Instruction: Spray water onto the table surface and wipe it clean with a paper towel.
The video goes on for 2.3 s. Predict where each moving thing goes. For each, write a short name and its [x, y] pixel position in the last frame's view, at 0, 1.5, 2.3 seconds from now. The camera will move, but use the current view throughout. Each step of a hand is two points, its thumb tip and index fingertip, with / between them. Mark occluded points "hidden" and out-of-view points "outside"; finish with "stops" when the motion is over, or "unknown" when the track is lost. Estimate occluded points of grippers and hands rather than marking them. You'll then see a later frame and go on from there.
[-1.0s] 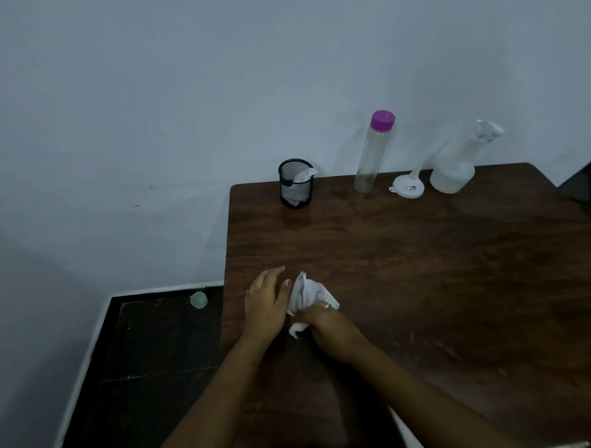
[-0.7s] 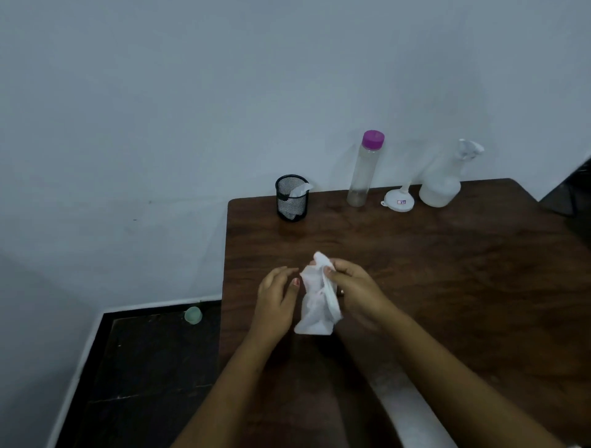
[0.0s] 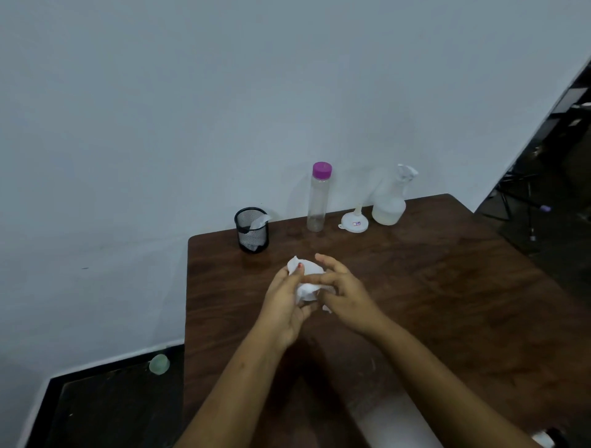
white paper towel: [307, 279] [550, 300] outside
left hand: [304, 265]/[312, 261] [545, 295]/[550, 293] outside
right hand: [318, 289]/[299, 277] [553, 300]/[543, 292] outside

